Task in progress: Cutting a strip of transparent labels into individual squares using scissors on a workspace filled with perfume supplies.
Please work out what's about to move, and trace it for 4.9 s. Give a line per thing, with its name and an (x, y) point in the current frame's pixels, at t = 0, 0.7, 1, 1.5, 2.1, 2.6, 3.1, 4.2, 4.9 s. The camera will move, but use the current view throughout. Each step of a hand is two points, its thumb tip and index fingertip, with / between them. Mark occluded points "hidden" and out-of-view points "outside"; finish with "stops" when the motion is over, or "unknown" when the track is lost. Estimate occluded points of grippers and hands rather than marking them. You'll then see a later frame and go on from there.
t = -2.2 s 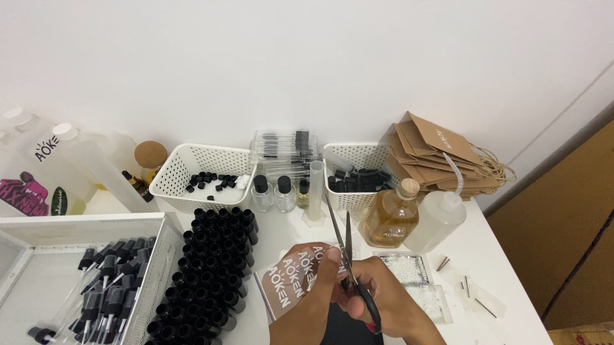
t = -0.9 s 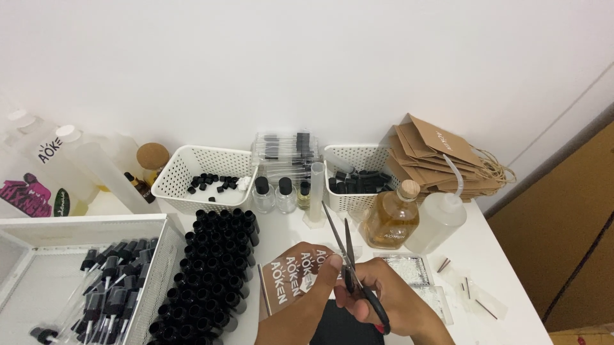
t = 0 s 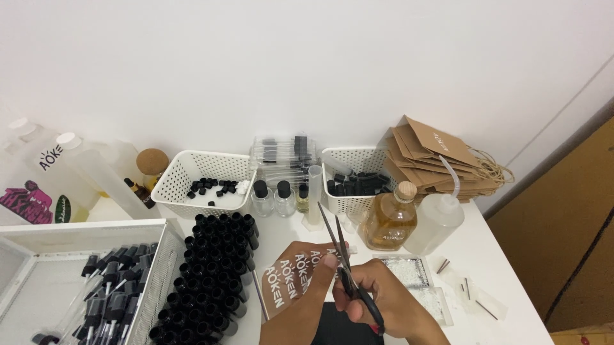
black-handled scissors: (346, 268) (351, 263) (402, 242) (420, 249) (422, 250) (405, 250) (405, 245) (335, 273) (337, 275)
transparent AOKEN label strip: (293, 281) (288, 271) (290, 268) (289, 265) (284, 263) (314, 267) (311, 266) (281, 266) (280, 266)
left hand: (334, 252)/(341, 250) (321, 244)/(325, 244) (325, 245)/(328, 253) (317, 249)/(323, 252) (319, 249)/(314, 237) (345, 258)/(338, 259) (338, 255)/(342, 270) (312, 240)/(321, 260) (311, 242)/(318, 266)
right hand: (356, 306)/(344, 309) (344, 302)/(342, 300) (359, 255)/(355, 250) (418, 266)/(411, 269) (411, 260)/(403, 252) (360, 260)/(363, 272) (359, 258)/(360, 260) (335, 308)/(334, 313) (334, 310)/(339, 319)

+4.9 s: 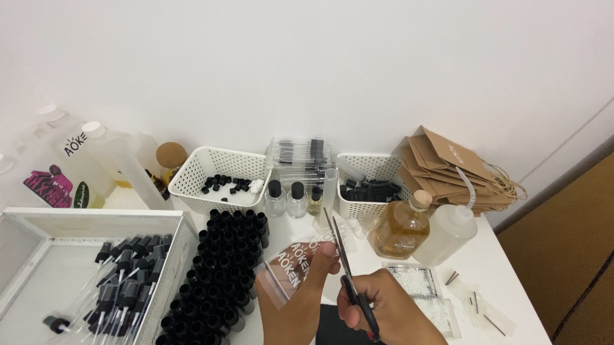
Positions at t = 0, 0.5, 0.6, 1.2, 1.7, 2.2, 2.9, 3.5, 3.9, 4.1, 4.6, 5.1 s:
black-handled scissors: (350, 278) (354, 274) (354, 274) (359, 274) (358, 274) (368, 269) (356, 287) stops
transparent AOKEN label strip: (297, 265) (305, 267) (306, 267) (311, 271) (309, 273) (311, 261) (314, 287) stops
left hand: (330, 243)/(335, 267) (342, 248)/(344, 261) (341, 248)/(344, 262) (346, 253)/(346, 261) (345, 253)/(345, 275) (289, 252)/(303, 231) (337, 272)/(338, 275) (340, 270)/(341, 274) (339, 274)/(340, 281) (342, 274)/(342, 282) (342, 275)/(342, 281) (337, 280)/(337, 288)
right hand: (346, 313)/(351, 322) (367, 307)/(347, 317) (368, 309)/(346, 317) (370, 307)/(350, 315) (369, 311)/(351, 316) (374, 303)/(364, 309) (376, 319)/(357, 329) (362, 326)/(362, 326) (345, 322)/(356, 326) (363, 318)/(352, 323) (374, 323)/(363, 326) (352, 333)/(371, 331)

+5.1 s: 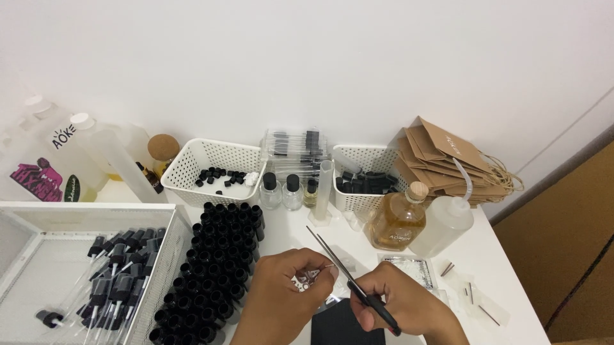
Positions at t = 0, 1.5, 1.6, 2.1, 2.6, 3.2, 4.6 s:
black-handled scissors: (349, 277) (371, 268) (404, 259) (429, 264) (418, 259) (402, 247) (346, 264)
transparent AOKEN label strip: (312, 280) (328, 295) (328, 294) (325, 278) (326, 261) (327, 257) (304, 241)
left hand: (332, 271)/(333, 279) (339, 266)/(333, 274) (339, 265)/(335, 275) (345, 260)/(345, 262) (325, 255)/(337, 237) (338, 256)/(328, 240) (329, 236)/(318, 250)
right hand: (348, 323)/(366, 321) (365, 309)/(361, 309) (401, 292)/(364, 284) (400, 273)/(400, 265) (423, 273)/(435, 287) (360, 261)/(363, 267) (341, 290)/(340, 302)

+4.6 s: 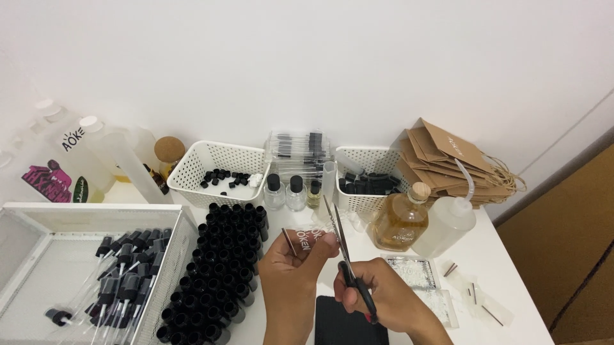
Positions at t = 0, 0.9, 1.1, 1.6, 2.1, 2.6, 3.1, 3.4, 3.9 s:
transparent AOKEN label strip: (307, 241) (306, 234) (304, 234) (295, 254) (304, 260) stops
left hand: (331, 236)/(321, 249) (313, 231)/(294, 214) (300, 233)/(287, 211) (312, 244)/(315, 250) (325, 252)/(324, 254) stops
right hand: (344, 289)/(342, 301) (342, 288)/(350, 298) (355, 295)/(348, 300) (338, 305)/(346, 312) (356, 310)/(347, 314) (349, 308)/(345, 314) (355, 308)/(346, 311) (347, 307)/(345, 310) (347, 305)/(344, 311)

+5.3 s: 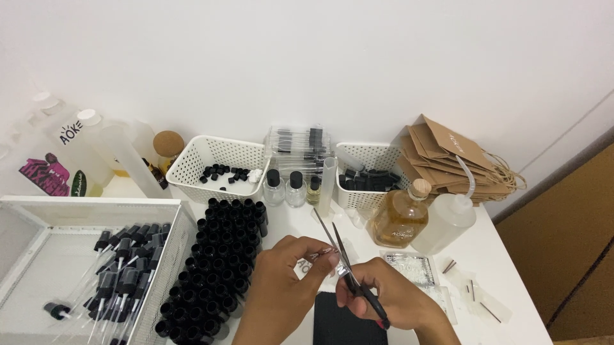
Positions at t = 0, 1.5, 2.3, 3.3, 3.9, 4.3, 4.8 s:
black-handled scissors: (348, 267) (351, 268) (349, 271) (348, 268) (349, 269) (347, 267) (409, 238)
transparent AOKEN label strip: (315, 266) (317, 269) (314, 275) (317, 273) (319, 281) (320, 280) (325, 271)
left hand: (333, 257)/(334, 254) (333, 255)/(338, 268) (334, 263)/(333, 271) (334, 259)/(334, 265) (337, 261)/(333, 274) (338, 258)/(335, 268) (348, 262)/(350, 269)
right hand: (349, 299)/(344, 306) (364, 300)/(355, 307) (365, 305)/(359, 313) (359, 303)/(356, 310) (366, 307)/(355, 315) (359, 304)/(352, 313) (364, 256)/(363, 249)

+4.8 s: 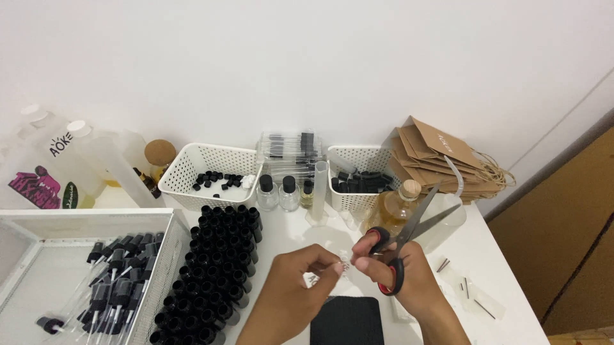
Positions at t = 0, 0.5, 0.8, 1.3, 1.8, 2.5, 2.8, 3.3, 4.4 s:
black-handled scissors: (400, 240) (420, 252) (410, 252) (407, 242) (435, 245) (352, 271) (342, 275) stops
transparent AOKEN label strip: (318, 276) (342, 281) (321, 258) (333, 254) (347, 252) (306, 238) (304, 241) (305, 246) (304, 250)
small transparent label square: (347, 266) (384, 268) (397, 268) hidden hidden hidden hidden hidden hidden
left hand: (340, 266)/(343, 274) (367, 272)/(371, 281) (334, 257)/(342, 245) (337, 257)/(331, 231) (355, 260)/(348, 245) (316, 238)/(324, 231) (318, 241)/(318, 241) (320, 248)/(318, 252) (319, 248)/(319, 262)
right hand: (356, 259)/(356, 252) (387, 263)/(387, 258) (423, 266)/(419, 263) (368, 257)/(367, 256) (382, 257)/(385, 263) (357, 299)/(335, 295) (342, 309)/(336, 311) (348, 311)/(338, 318) (344, 318)/(336, 317)

